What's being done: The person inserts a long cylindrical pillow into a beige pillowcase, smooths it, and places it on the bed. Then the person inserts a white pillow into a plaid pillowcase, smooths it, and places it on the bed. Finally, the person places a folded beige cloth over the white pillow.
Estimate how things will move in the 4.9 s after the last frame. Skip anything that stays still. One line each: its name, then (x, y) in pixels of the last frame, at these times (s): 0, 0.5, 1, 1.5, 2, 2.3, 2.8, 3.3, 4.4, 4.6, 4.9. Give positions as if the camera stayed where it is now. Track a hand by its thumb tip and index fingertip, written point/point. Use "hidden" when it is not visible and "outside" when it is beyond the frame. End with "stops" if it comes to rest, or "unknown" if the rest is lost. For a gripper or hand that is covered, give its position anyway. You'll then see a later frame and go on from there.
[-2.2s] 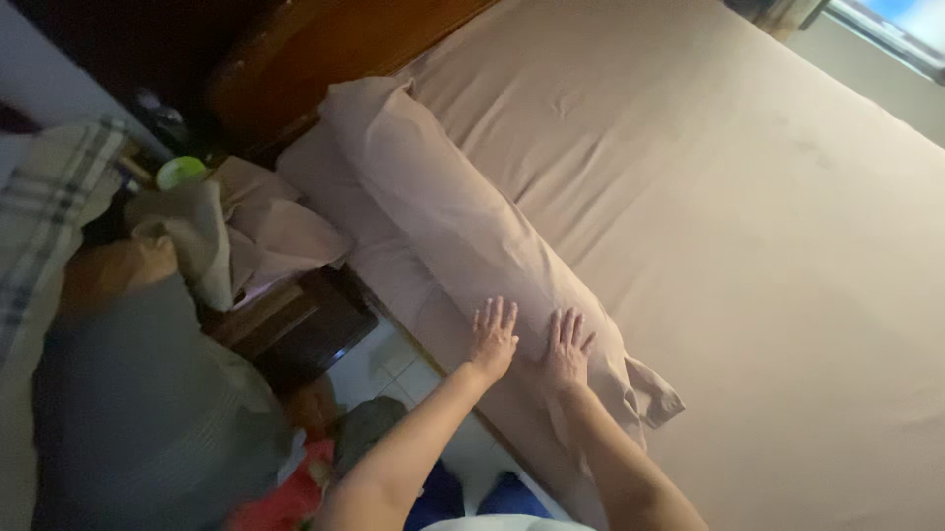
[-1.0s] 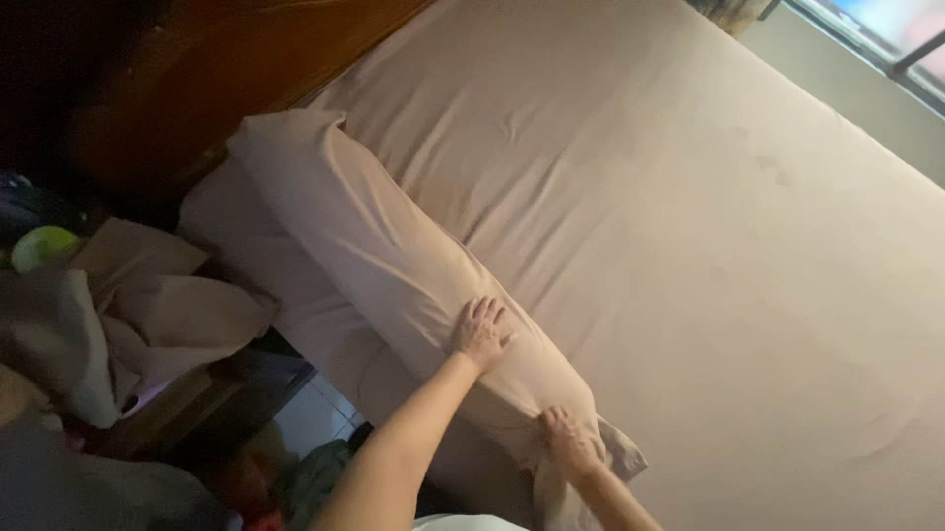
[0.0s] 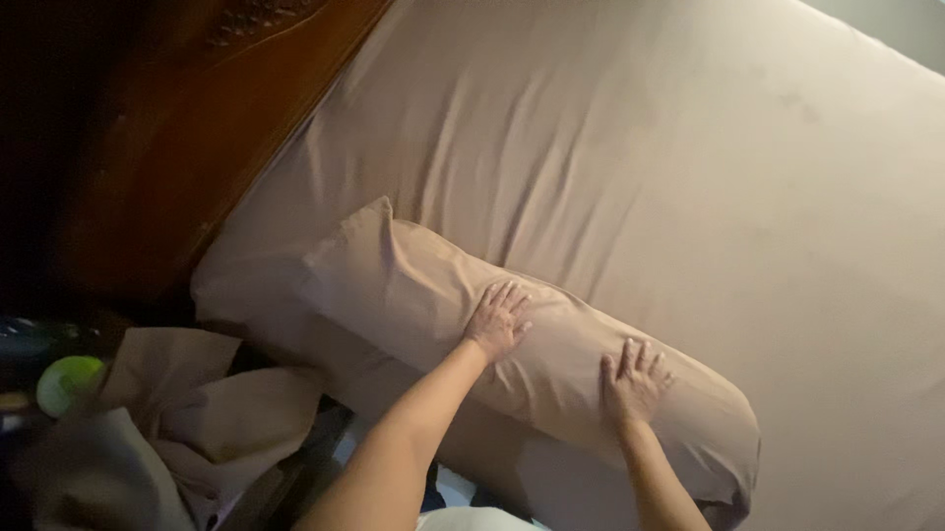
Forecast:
long cylindrical pillow in beige pillowcase: (532, 354) (533, 354) (536, 355) (542, 365) (519, 356) (523, 362) (523, 358) (531, 370) (545, 355) (533, 373) (542, 328)
left hand: (531, 324)/(528, 292) (495, 292)/(488, 264) (396, 231)/(380, 217) (376, 225)/(367, 236) (320, 216)/(322, 225) (333, 247)/(325, 255) (293, 261)/(293, 270) (305, 295)/(304, 306) (314, 328)/(319, 342) (298, 325)/(302, 335) (309, 266)/(299, 269)
right hand: (606, 358)/(631, 339) (537, 324)/(568, 306) (484, 319)/(512, 290) (439, 308)/(467, 273) (374, 307)/(394, 258) (378, 295)/(401, 250) (368, 307)/(392, 259) (426, 380)/(447, 326) (552, 399)/(548, 380) (560, 414)/(556, 398) (559, 314)/(561, 304)

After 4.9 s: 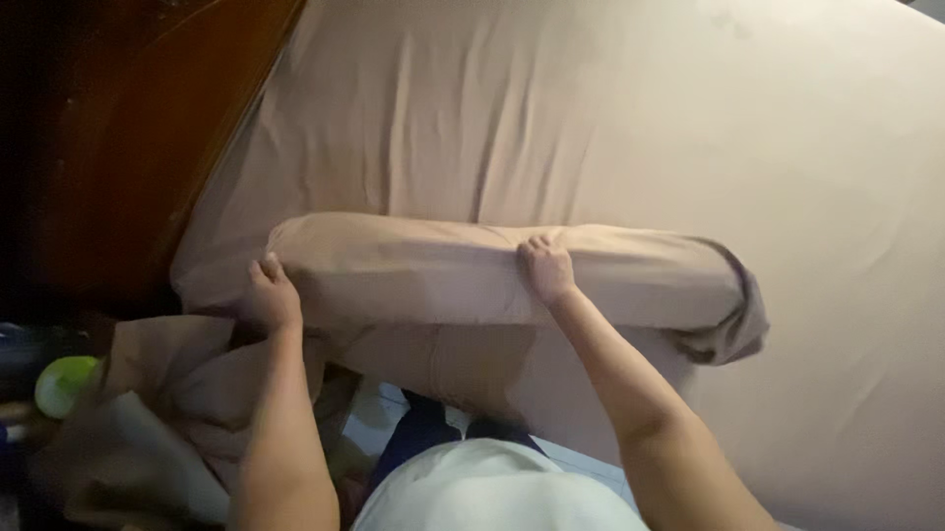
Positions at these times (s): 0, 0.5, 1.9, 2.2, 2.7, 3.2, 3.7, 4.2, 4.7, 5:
long cylindrical pillow in beige pillowcase: (509, 276) (520, 249) (495, 247) (508, 242) (514, 232) (514, 223) (503, 213) (494, 216) (520, 209) (513, 206)
left hand: (272, 257)/(264, 263) (295, 244)/(283, 251) (459, 233)/(451, 205) (359, 224)/(343, 199) (316, 292)/(299, 287) (283, 297)/(278, 302) (293, 240)/(265, 226) (476, 202)/(464, 169) (553, 206)/(543, 172) (635, 230)/(641, 195)
right hand: (523, 259)/(525, 250) (417, 242)/(441, 203) (478, 234)/(496, 205) (427, 238)/(440, 205) (393, 268)/(398, 224) (397, 243)/(415, 199) (406, 238)/(421, 196) (504, 212)/(522, 180) (599, 198)/(623, 167) (672, 185)/(704, 159)

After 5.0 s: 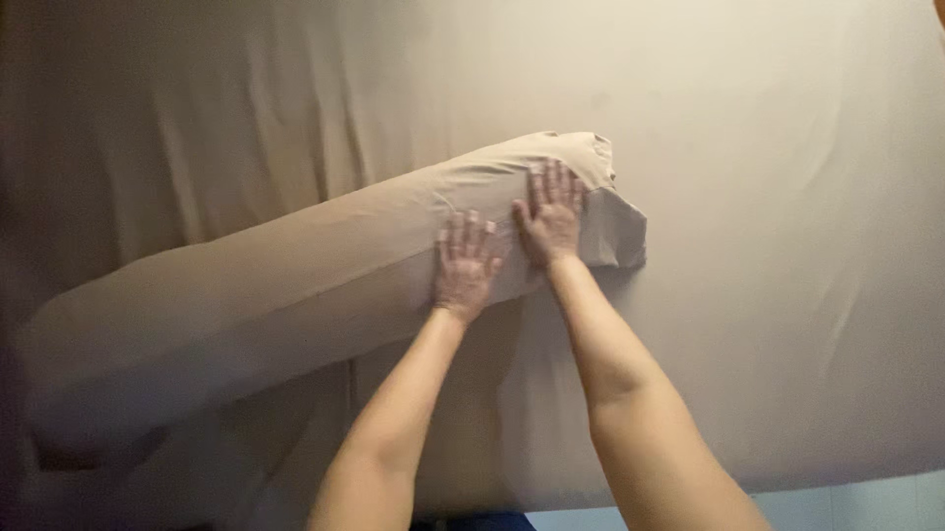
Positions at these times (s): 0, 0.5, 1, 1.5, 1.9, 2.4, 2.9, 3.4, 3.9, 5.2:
long cylindrical pillow in beige pillowcase: (354, 280) (346, 265) (349, 245) (370, 292) (403, 363) (411, 419) (423, 442) (410, 453) (425, 483) (405, 509)
left hand: (497, 259)/(488, 222) (361, 241)/(330, 208) (187, 230)/(160, 225) (194, 310)/(169, 299) (233, 464)/(191, 448) (359, 426)/(332, 388) (319, 455)/(291, 425) (198, 475)/(153, 481) (366, 452)/(336, 421) (520, 401)/(497, 368)
right hand: (517, 200)/(539, 163) (594, 176)/(614, 169) (430, 155)/(453, 129) (441, 227)/(462, 198) (494, 359)/(513, 321) (484, 441)/(499, 400) (483, 409)/(492, 365) (569, 359)/(595, 330) (484, 387)/(501, 349) (559, 383)/(576, 358)

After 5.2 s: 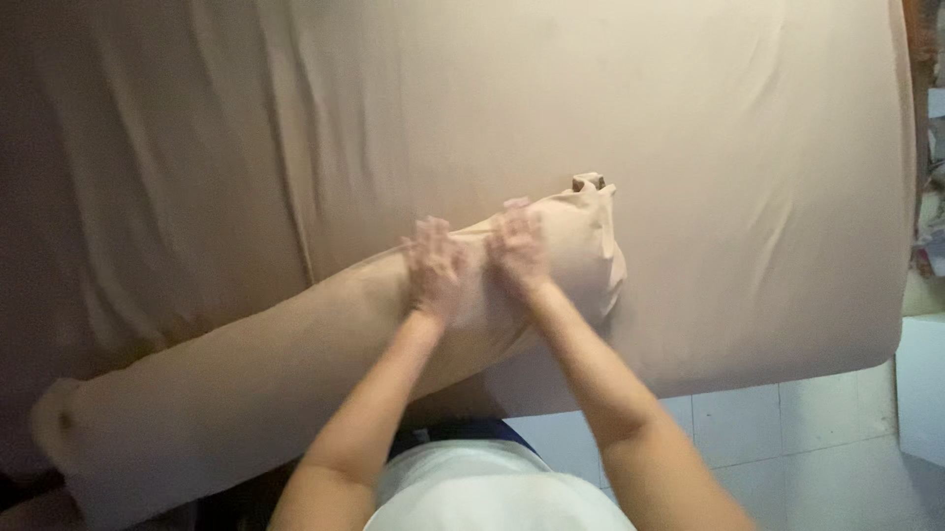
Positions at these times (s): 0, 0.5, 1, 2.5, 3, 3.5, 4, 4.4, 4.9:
long cylindrical pillow in beige pillowcase: (354, 351) (341, 354) (350, 336) (235, 182) outside (39, 51) (160, 131) (188, 147) (203, 144)
left hand: (457, 248)/(436, 221) (444, 246)/(425, 234) (456, 285)/(435, 249) (184, 165)/(192, 177) outside/(18, 25) (73, 174)/(69, 200) (159, 342)/(170, 364) (222, 347)/(254, 347) (240, 351)/(266, 351)
right hand: (497, 237)/(513, 214) (548, 213)/(563, 195) (510, 288)/(538, 257) (399, 171)/(386, 183) outside (132, 98)/(217, 67) (229, 247)/(276, 231) (233, 256)/(266, 229) (263, 147)/(299, 147)

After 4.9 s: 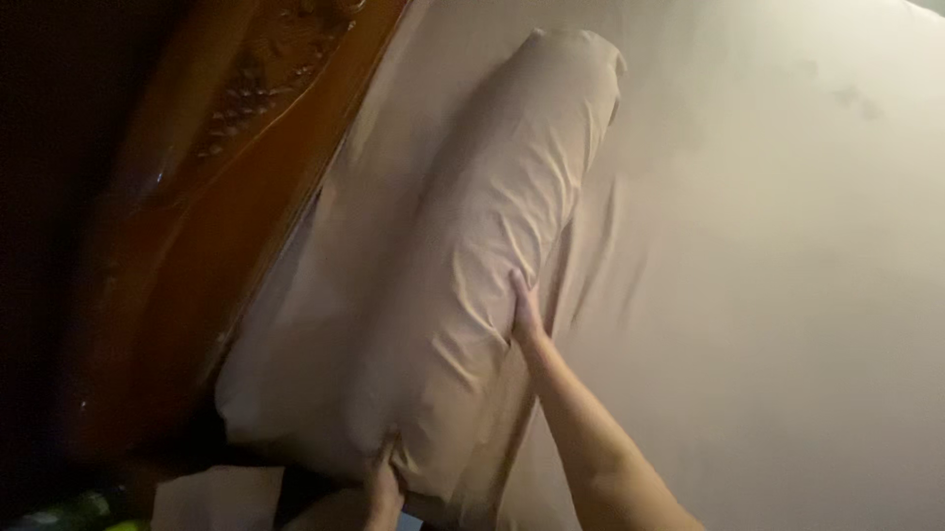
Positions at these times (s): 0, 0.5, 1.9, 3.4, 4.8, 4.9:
long cylindrical pillow in beige pillowcase: (480, 258) (458, 217) outside hidden hidden hidden
left hand: (388, 430)/(400, 432) (397, 408)/(403, 426) (319, 151)/(309, 159) (324, 466)/(239, 478) outside outside
right hand: (515, 271)/(523, 267) (503, 218)/(507, 210) (371, 73)/(411, 25) (387, 428)/(357, 387) unknown

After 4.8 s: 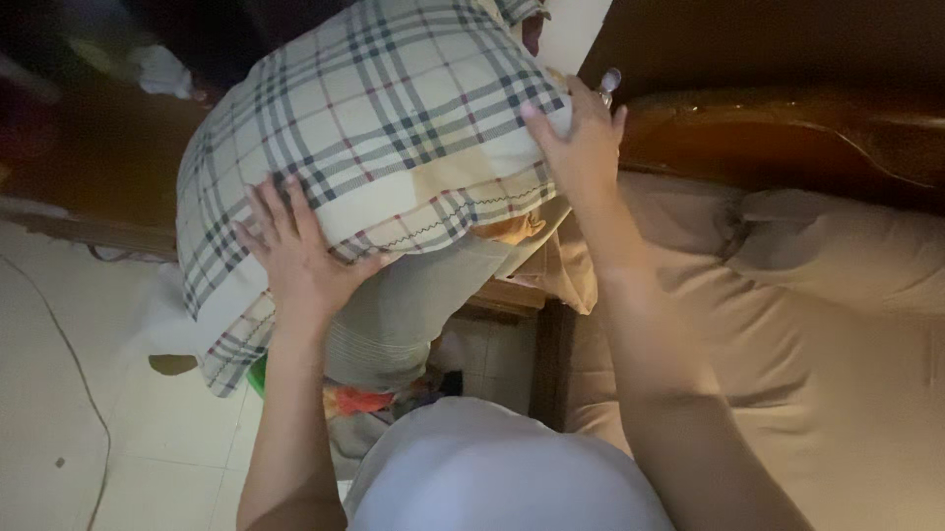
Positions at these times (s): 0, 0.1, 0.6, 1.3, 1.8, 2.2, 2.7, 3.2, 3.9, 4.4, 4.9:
white pillow in plaid pillowcase: (369, 155) (374, 156) (358, 187) (329, 181) (349, 166) (749, 221) outside (927, 530) (895, 519) (823, 503) (836, 528)
left hand: (389, 261)/(289, 183) (388, 268)/(291, 190) (343, 304)/(247, 253) (278, 310)/(230, 291) (227, 262)/(178, 245) (498, 200)/(479, 159) (687, 366)/(716, 344) (719, 390)/(721, 364) outside outside outside
right hand: (526, 114)/(568, 81) (509, 99)/(555, 72) (463, 114)/(495, 106) (417, 145)/(427, 110) (558, 96)/(574, 76) outside outside (884, 515)/(931, 502) (827, 523)/(892, 523) outside outside

